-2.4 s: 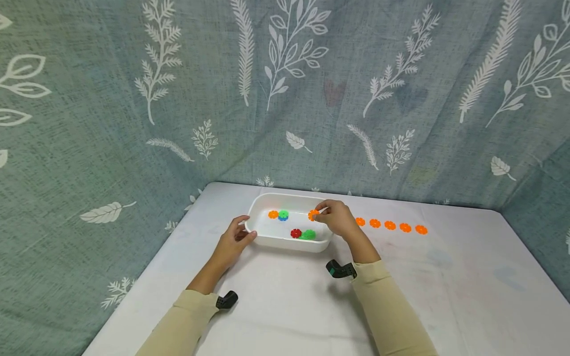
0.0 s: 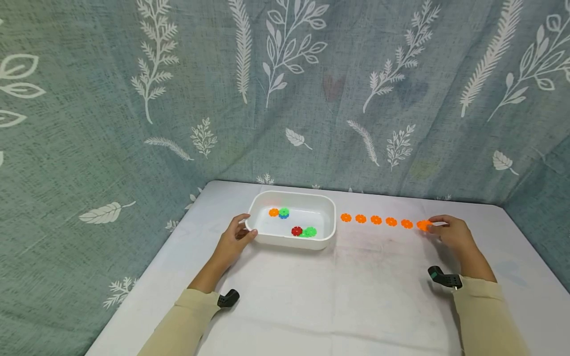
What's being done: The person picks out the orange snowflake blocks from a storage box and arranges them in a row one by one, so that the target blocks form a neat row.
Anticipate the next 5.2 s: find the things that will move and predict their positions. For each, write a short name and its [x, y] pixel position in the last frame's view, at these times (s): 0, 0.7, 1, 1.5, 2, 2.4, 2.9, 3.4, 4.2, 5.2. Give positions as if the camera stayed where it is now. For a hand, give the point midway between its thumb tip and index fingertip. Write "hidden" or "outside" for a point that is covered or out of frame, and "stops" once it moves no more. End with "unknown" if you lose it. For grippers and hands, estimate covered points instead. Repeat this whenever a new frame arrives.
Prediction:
orange snowflake block: [426, 226] [439, 226] stops
right hand: [416, 223] [433, 225] [431, 226] [431, 227] [432, 228] [433, 229] [433, 229] [431, 224] [365, 195] [303, 195]

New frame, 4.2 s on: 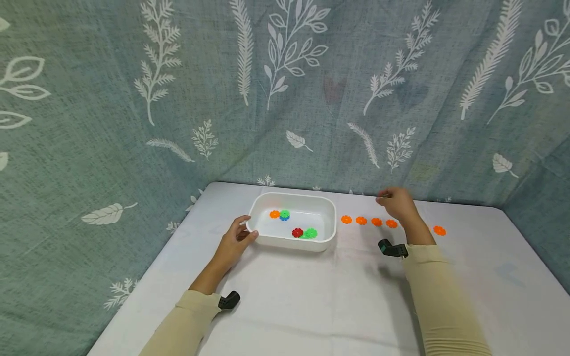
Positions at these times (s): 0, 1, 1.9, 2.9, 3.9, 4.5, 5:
orange snowflake block: [274, 214] [274, 214] [274, 214] [275, 213] [273, 222] [284, 219] [300, 214]
right hand: [365, 197] [304, 196] [270, 207] [266, 214] [264, 222] [275, 217] [291, 213]

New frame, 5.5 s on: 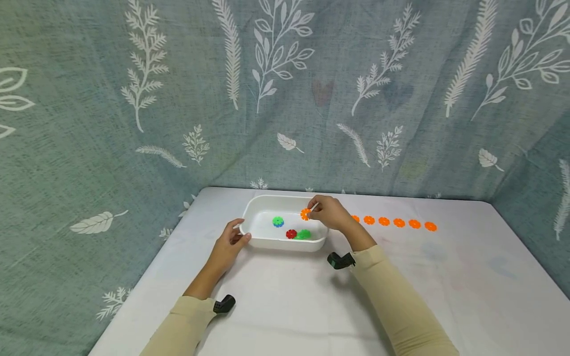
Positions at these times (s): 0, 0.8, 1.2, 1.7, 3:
orange snowflake block: [305, 214] [341, 216] [362, 216] [385, 220] hidden
right hand: [297, 213] [333, 213] [352, 214] [375, 218] unknown

